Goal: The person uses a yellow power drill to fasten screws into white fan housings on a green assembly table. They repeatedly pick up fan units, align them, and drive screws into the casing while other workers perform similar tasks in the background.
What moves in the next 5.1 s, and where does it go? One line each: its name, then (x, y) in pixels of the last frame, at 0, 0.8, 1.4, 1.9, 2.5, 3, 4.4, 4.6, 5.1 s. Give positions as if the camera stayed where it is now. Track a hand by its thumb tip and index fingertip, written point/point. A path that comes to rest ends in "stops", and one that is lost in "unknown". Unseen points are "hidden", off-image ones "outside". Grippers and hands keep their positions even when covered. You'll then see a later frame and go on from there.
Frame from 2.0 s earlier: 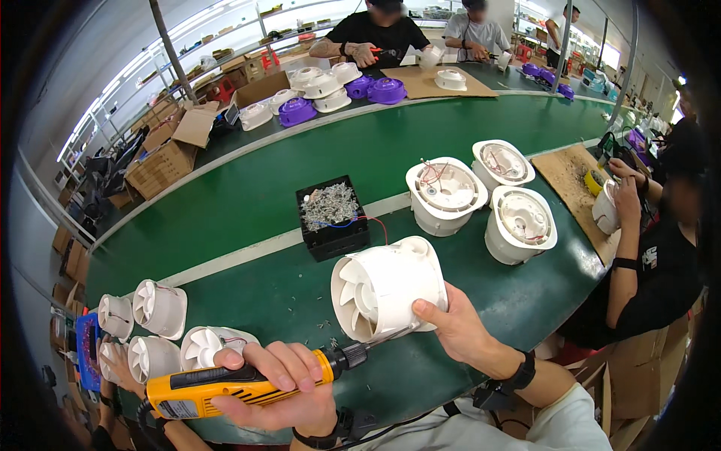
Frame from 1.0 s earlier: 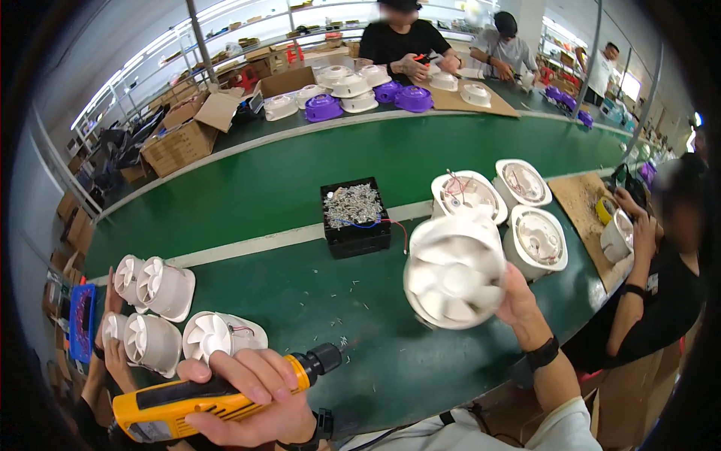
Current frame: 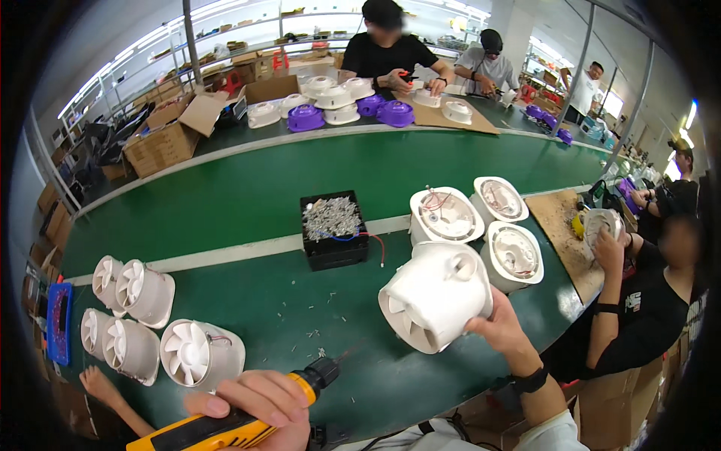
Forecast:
yellow power drill: (231, 426) (296, 390) (292, 385) (298, 384) (292, 377) outside (254, 421) (253, 430) (253, 435)
white fan housing: (436, 295) (491, 322) (481, 279) (502, 271) stops
white fan housing: (446, 216) (446, 216) (446, 216) (446, 216) (492, 210) (498, 206) stops
white fan housing: (145, 293) (145, 293) (145, 293) (145, 293) (145, 293) (145, 293) (237, 271) (245, 251) (444, 352)
left hand: outside/(221, 401) outside/(204, 398) outside/(196, 382) (192, 446)/(229, 393) (193, 437)/(218, 381) outside outside/(183, 432) outside/(187, 443) outside/(204, 450)
right hand: (467, 323)/(460, 287) (492, 368)/(496, 350) (492, 320)/(495, 300) (451, 250)/(470, 213) (486, 213)/(500, 208) (322, 350)/(322, 315) (242, 290)/(236, 273) (248, 269)/(238, 258) (477, 392)/(466, 388)

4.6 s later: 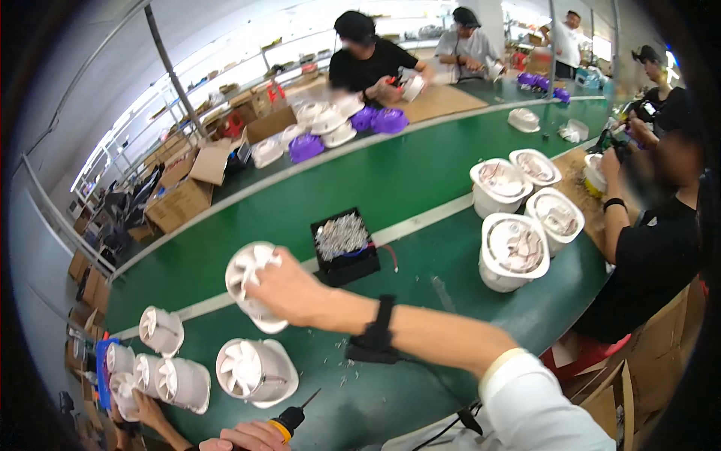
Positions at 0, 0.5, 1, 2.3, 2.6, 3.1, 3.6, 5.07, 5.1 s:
yellow power drill: (276, 431) (275, 435) (229, 425) (279, 377) (282, 374) (260, 383) (253, 396) (269, 350) (266, 346)
white fan housing: (259, 284) (454, 343) (388, 353) (386, 338) (387, 338) (388, 337) (388, 328) stops
left hand: outside/(220, 445) outside/(232, 449) (248, 440)/(243, 393) (303, 404)/(308, 345) (328, 390)/(327, 344) (263, 410)/(284, 354) (281, 419)/(271, 356) (325, 356)/(321, 319) (329, 352)/(322, 317)
right hand: (267, 299)/(256, 291) (497, 378)/(483, 375) (421, 393)/(409, 359) (397, 372)/(375, 319) (396, 372)/(374, 320) (392, 371)/(379, 313) (392, 363)/(381, 303) (402, 362)/(372, 308) (401, 362)/(371, 307)

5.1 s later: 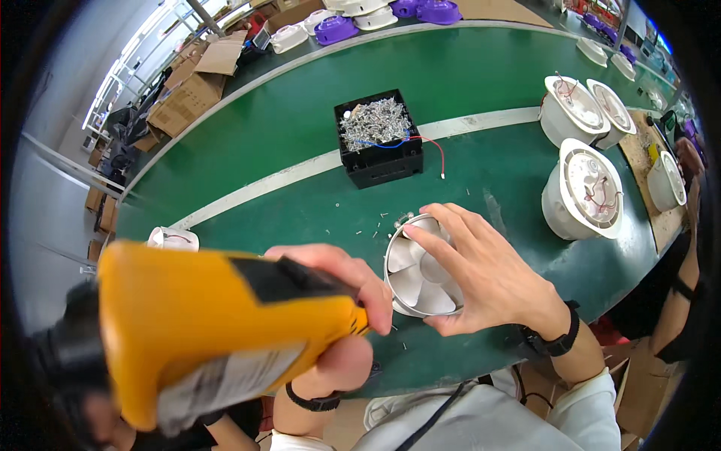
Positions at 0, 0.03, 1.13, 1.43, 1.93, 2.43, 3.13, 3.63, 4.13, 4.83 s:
yellow power drill: (231, 327) (226, 315) (213, 336) (226, 326) (177, 370) (189, 334) (209, 306) (224, 237) (210, 309) (191, 309)
white fan housing: (429, 266) (429, 266) (430, 272) (433, 272) (436, 264) (429, 273) (438, 272) (442, 272) (443, 265) (448, 265)
left hand: (335, 362)/(338, 253) (345, 353)/(341, 249) (248, 400)/(295, 259) (272, 382)/(319, 253) (199, 421)/(236, 272) (233, 374)/(259, 252) (271, 343)/(310, 225) (348, 270)/(343, 209) (222, 340)/(251, 241) (239, 333)/(261, 226)
right hand: (441, 310)/(417, 229) (440, 310)/(416, 229) (447, 315)/(420, 239) (448, 315)/(421, 241) (449, 308)/(429, 225) (426, 328)/(438, 230) (465, 316)/(429, 231) (466, 317)/(429, 232) (465, 309)/(494, 228) (469, 221)/(445, 210)

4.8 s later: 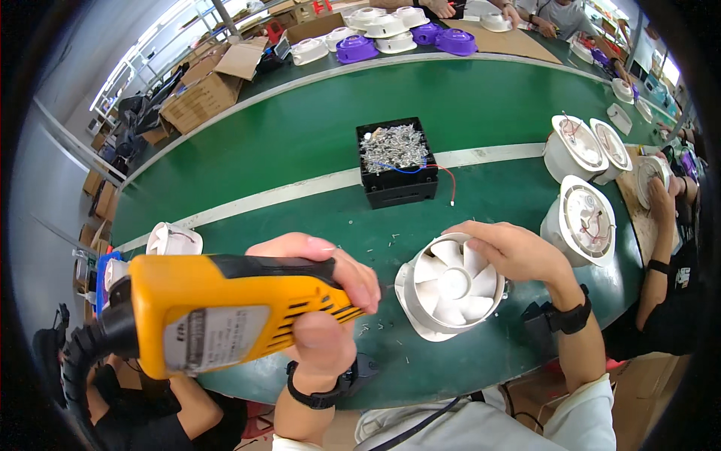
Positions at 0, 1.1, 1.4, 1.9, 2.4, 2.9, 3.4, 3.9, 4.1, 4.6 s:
yellow power drill: (237, 310) (405, 268) (399, 266) (282, 293) (236, 347) (232, 348) (217, 359) (204, 404) (226, 436) (215, 425)
white fan housing: (451, 286) (445, 297) (448, 302) (481, 258) (510, 147) (534, 150) (527, 149) stops
white fan housing: (254, 331) (254, 331) (254, 331) (254, 331) (254, 331) (254, 331) (254, 331) (254, 331) (254, 331) (283, 302)
left hand: (305, 332)/(305, 236) (412, 301)/(394, 264) (407, 301)/(386, 266) (333, 308)/(304, 263) (296, 318)/(256, 276) (285, 322)/(246, 277) (250, 340)/(213, 291) (231, 402)/(188, 350) outside/(188, 424) outside/(155, 445)
right hand: (473, 247)/(452, 235) (476, 264)/(465, 282) (465, 269)/(455, 285) (489, 263)/(510, 182) (501, 167)/(489, 122) (509, 175)/(505, 137) (447, 248)/(473, 210) (390, 277)/(380, 257) (307, 312)/(293, 294) (325, 334)/(317, 316)

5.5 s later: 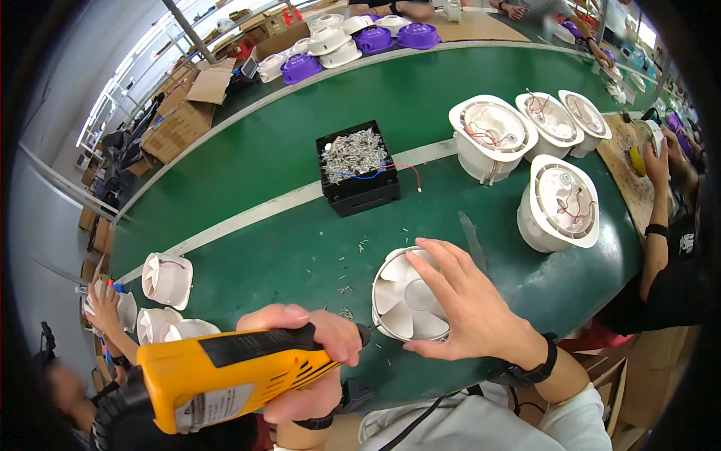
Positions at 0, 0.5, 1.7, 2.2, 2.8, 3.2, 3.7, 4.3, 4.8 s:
yellow power drill: (242, 372) (238, 376) (294, 346) (251, 312) (211, 328) (223, 336) (228, 345) (209, 324) (206, 346)
white fan housing: (415, 294) (422, 271) (408, 272) (398, 277) (339, 269) (343, 245) (377, 219) (379, 268) (365, 265)
left hand: (259, 427)/(284, 307) (264, 442)/(287, 308) (365, 375)/(348, 289) (282, 345)/(290, 264) (225, 367)/(255, 278) (245, 379)/(276, 284) (247, 405)/(276, 294) (251, 352)/(269, 265) (233, 388)/(268, 282)
right hand: (416, 341)/(414, 255) (418, 339)/(413, 262) (418, 339)/(410, 273) (411, 342)/(418, 262) (422, 345)/(414, 257) (411, 341)/(412, 252) (410, 341)/(408, 255) (419, 336)/(411, 250) (413, 328)/(419, 245)

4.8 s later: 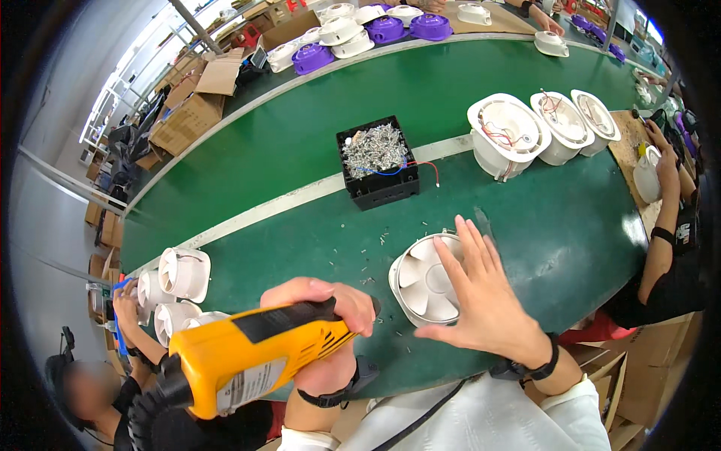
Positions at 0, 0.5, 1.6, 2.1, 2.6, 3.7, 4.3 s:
yellow power drill: (261, 350) (276, 329) (263, 319) (270, 307) (281, 295) (269, 305) (248, 334)
left hand: (295, 387)/(314, 283) (308, 376)/(336, 273) (289, 351)/(298, 263) (301, 347)/(319, 252) (319, 327)/(337, 242) (293, 334)/(308, 257) (272, 354)/(285, 278)
right hand: (434, 317)/(442, 241) (451, 315)/(425, 245) (437, 321)/(443, 236) (447, 307)/(441, 225) (458, 309)/(434, 234) (471, 283)/(486, 242) (471, 255)/(466, 236)

